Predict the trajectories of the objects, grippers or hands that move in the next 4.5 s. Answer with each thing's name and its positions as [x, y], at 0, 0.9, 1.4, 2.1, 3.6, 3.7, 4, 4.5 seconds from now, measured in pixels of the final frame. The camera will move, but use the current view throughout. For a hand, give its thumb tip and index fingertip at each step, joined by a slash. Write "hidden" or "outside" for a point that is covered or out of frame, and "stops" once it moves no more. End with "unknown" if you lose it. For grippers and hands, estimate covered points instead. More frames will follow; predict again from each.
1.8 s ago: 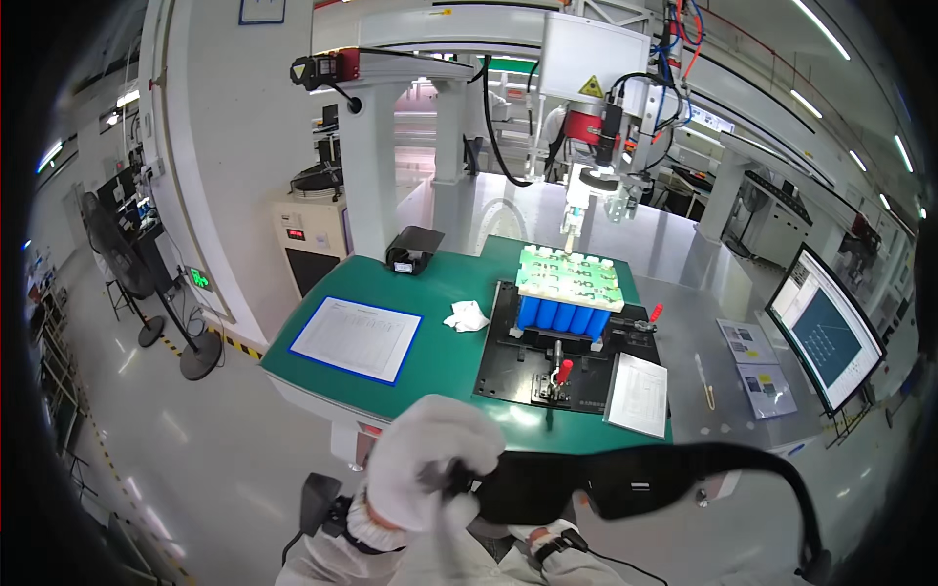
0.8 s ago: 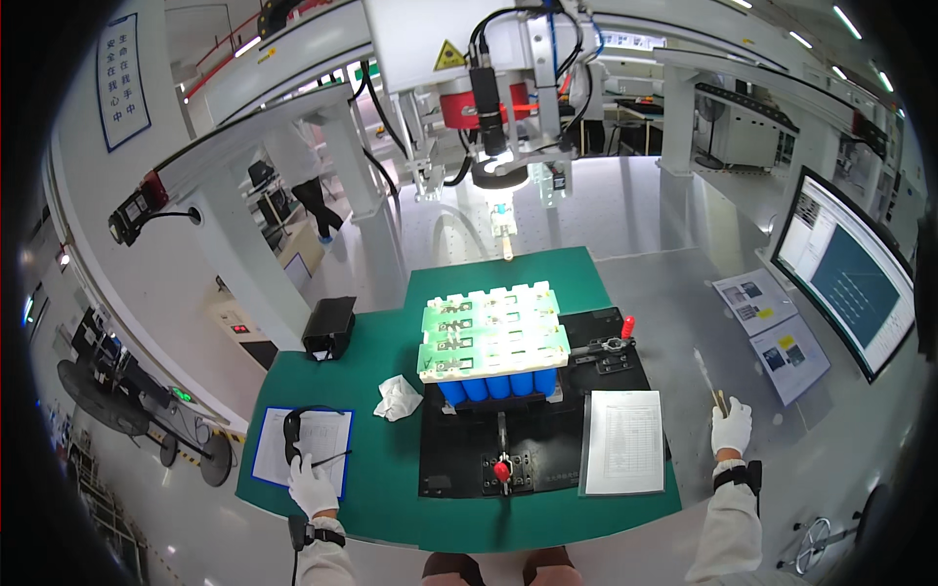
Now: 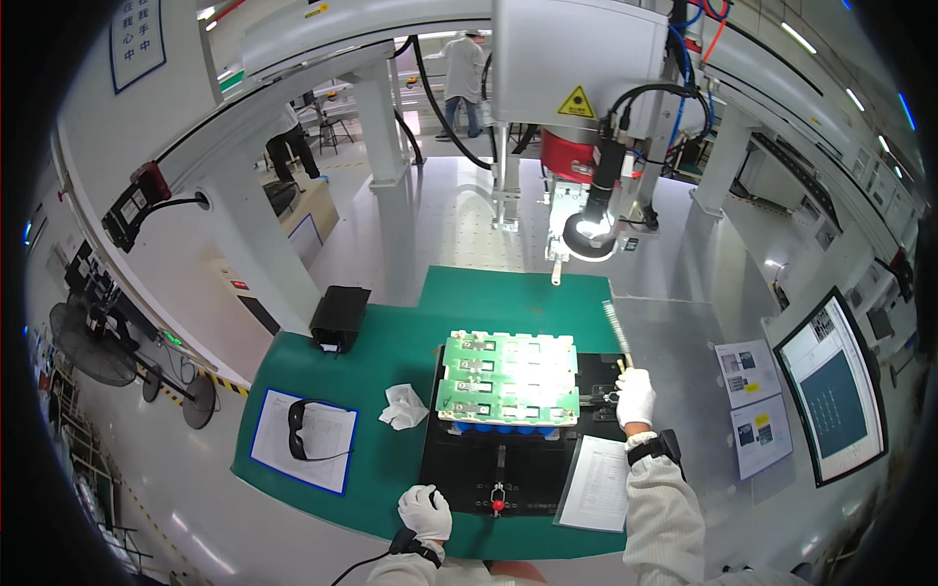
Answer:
small thin cleaning brush: [619, 337] [557, 265] [551, 258] [567, 265] [674, 442] stops
left hand: [438, 495]/[432, 489] [520, 527]/[522, 536] [411, 443]/[415, 451] stops
right hand: [628, 371]/[623, 372] [612, 283]/[610, 277] [599, 264]/[604, 254] [616, 266]/[616, 260] [607, 481]/[620, 479] [614, 468]/[634, 462] [618, 451]/[640, 448] [599, 370]/[599, 373]

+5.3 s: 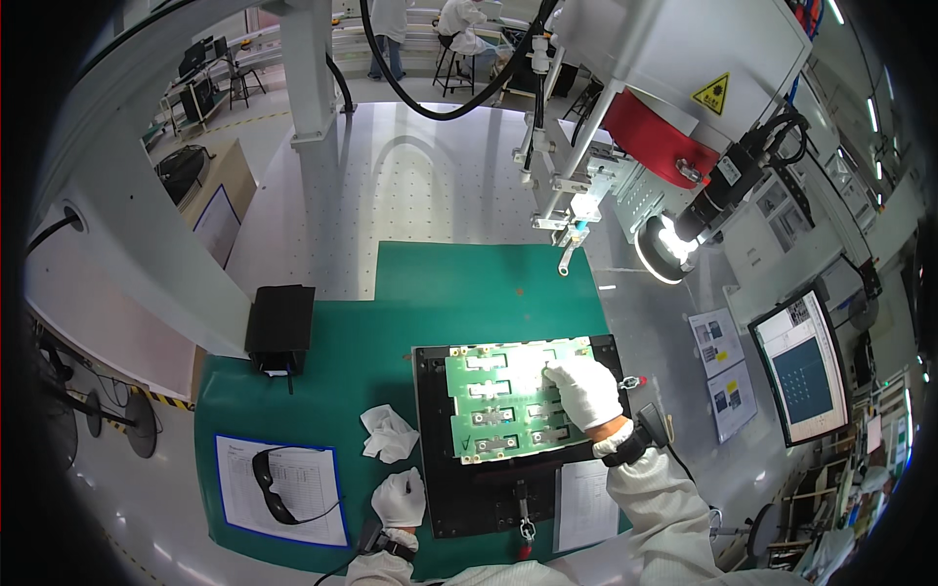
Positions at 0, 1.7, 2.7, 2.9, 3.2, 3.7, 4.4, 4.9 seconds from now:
right hand: [558, 376]/[552, 374] [577, 445]/[568, 442] [506, 375]/[502, 373] [513, 378]/[504, 373] [516, 402]/[507, 400] [521, 427]/[511, 424] [521, 461]/[514, 458] [585, 371]/[584, 365]

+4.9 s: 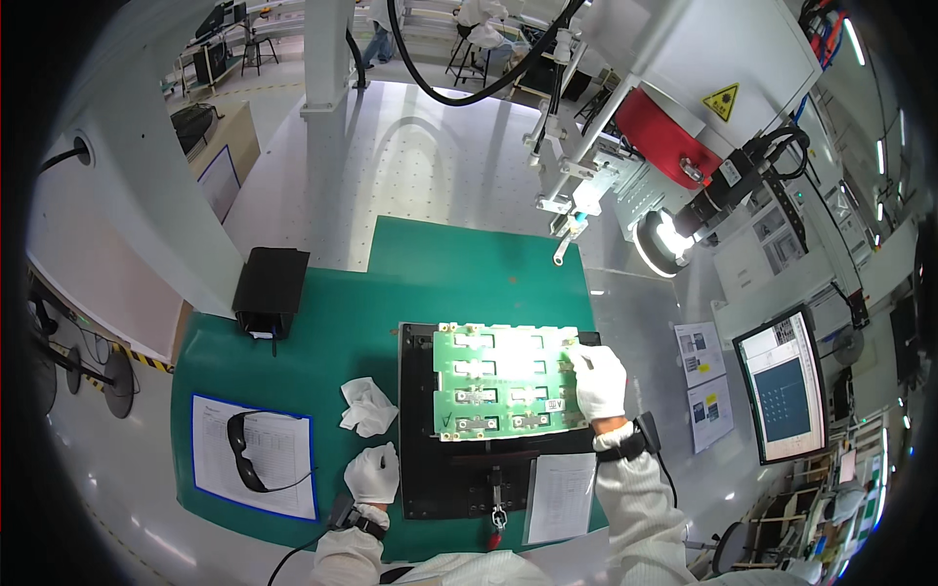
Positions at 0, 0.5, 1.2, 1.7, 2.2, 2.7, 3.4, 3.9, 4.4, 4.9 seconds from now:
printed sheet in clear sleeve: [560, 498] [560, 498] [560, 498] [560, 498] [560, 498] [560, 498] [560, 498] [560, 498] [580, 490] [663, 399]
left hand: [387, 447]/[386, 458] [389, 448]/[387, 457] [388, 447]/[387, 457] [388, 448]/[386, 457] [387, 448]/[386, 459] [387, 447]/[385, 456] [389, 446]/[387, 457] [388, 414]/[389, 412] [465, 387]/[444, 380] [462, 359]/[443, 361]
right hand: [568, 362]/[568, 356] [571, 359]/[568, 360] [577, 390]/[576, 393] [580, 409]/[575, 410] [578, 414]/[572, 412] [581, 434]/[575, 431] [623, 418]/[624, 414] [566, 469]/[577, 441] [601, 469]/[611, 468] [670, 425]/[655, 416]

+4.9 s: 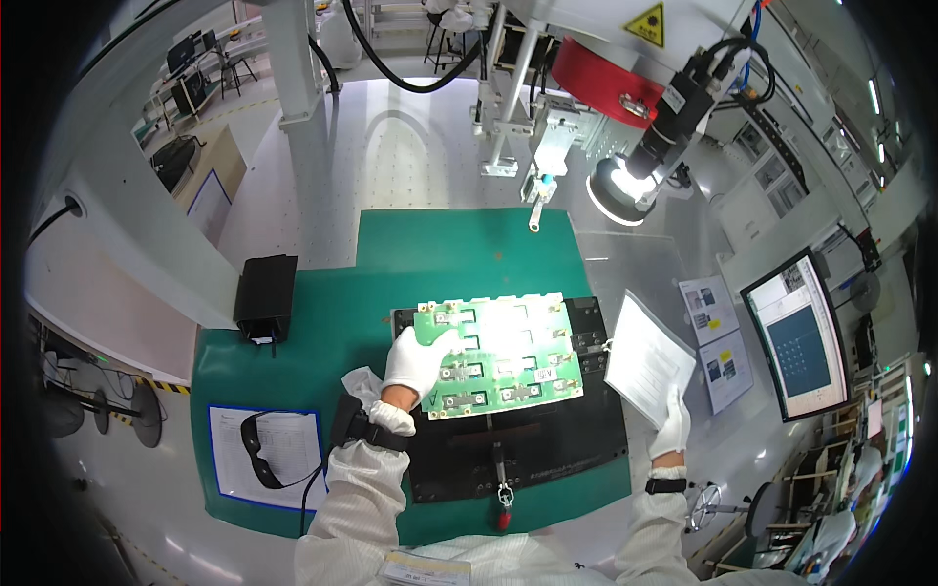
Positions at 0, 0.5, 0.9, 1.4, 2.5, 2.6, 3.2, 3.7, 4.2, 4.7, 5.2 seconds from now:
printed sheet in clear sleeve: [648, 360] [546, 298] [509, 327] [486, 342] [634, 451] [651, 488] outside outside hidden hidden hidden
green slotted cover plate: [497, 353] [489, 379] [491, 401] [484, 404] [656, 429] [669, 471] outside outside hidden hidden hidden
blue battery module with white holder: [497, 362] [493, 373] [488, 366] [485, 365] [592, 443] [612, 478] outside outside hidden hidden hidden
left hand: [452, 337]/[436, 342] [409, 345]/[413, 354] [375, 338]/[410, 351] [433, 342]/[420, 353] [548, 403]/[529, 396] [569, 439]/[571, 421] [699, 555]/[694, 548] outside unknown
right hand: [679, 387]/[664, 379] [581, 336]/[576, 325] [536, 344]/[537, 338] [529, 329]/[548, 329] [662, 441]/[639, 441] [680, 482]/[655, 483] outside outside unknown

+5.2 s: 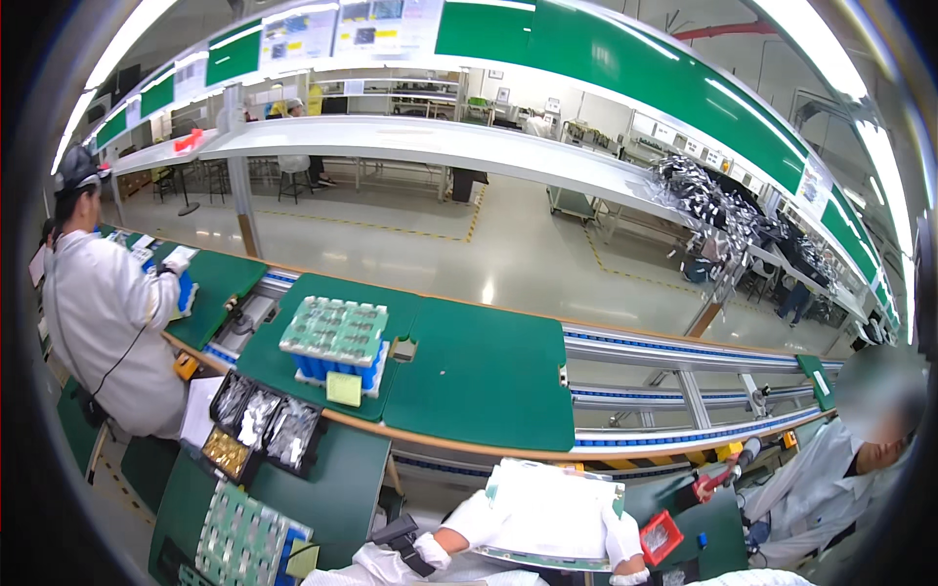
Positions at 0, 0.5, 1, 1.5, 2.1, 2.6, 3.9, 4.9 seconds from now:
printed sheet in clear sleeve: [550, 510] [512, 369] [508, 321] [520, 292] [507, 398] [515, 393] stops
green slotted cover plate: [545, 555] [505, 415] [497, 364] [507, 337] [493, 436] [494, 483] [387, 558] [187, 580]
blue battery module with white holder: [548, 522] [508, 392] [502, 351] [515, 325] stops
left hand: [510, 507]/[506, 501] [472, 369]/[464, 387] [468, 316]/[456, 339] [476, 292]/[472, 298] [444, 385]/[469, 410] [444, 475]/[452, 480] [326, 584]/outside outside
right hand: [605, 508]/[598, 509] [551, 378]/[546, 388] [537, 326]/[535, 345] [553, 305]/[550, 314] [550, 415]/[535, 425] [552, 466]/[548, 480] [561, 461]/[572, 456] [531, 453]/[533, 434]

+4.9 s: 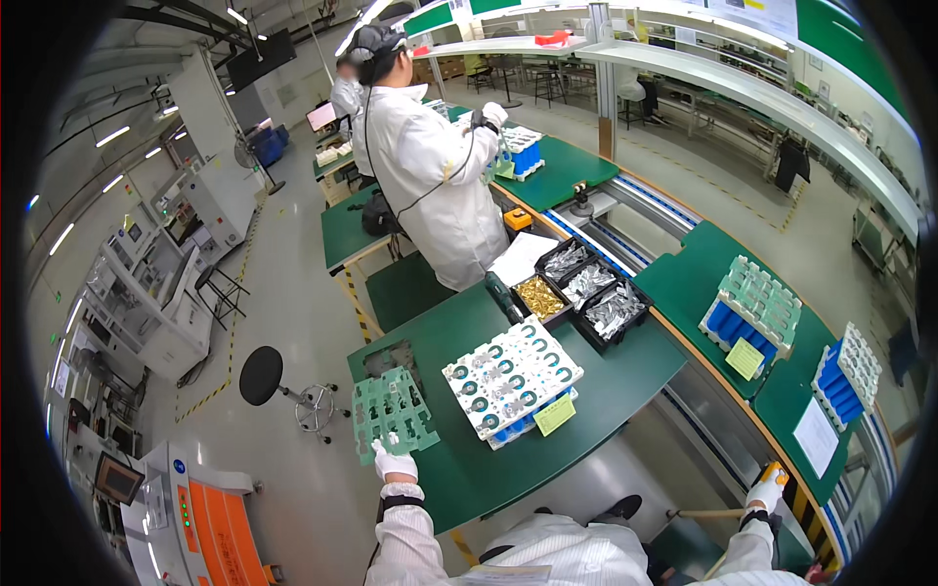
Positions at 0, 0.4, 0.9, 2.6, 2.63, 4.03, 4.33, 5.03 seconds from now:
green slotted cover plate: [391, 415] [390, 403] [378, 399] hidden hidden hidden hidden hidden
blue battery module with green cover and yellow note: [752, 312] [752, 312] [752, 312] [752, 312] [752, 312] [780, 320] [780, 326] [779, 315]
left hand: [368, 442]/[378, 434] [375, 427]/[385, 419] [433, 421]/[443, 420] [669, 370]/[665, 382] [674, 356]/[672, 370] [721, 319]/[731, 304] [729, 313]/[737, 301] [738, 310]/[736, 314]
right hand: [764, 485]/[776, 471] [751, 473]/[768, 456] [736, 457]/[744, 451] [754, 424]/[751, 429] [761, 418]/[759, 422] [789, 333]/[779, 337] [790, 338]/[780, 344] [787, 364]/[781, 365]

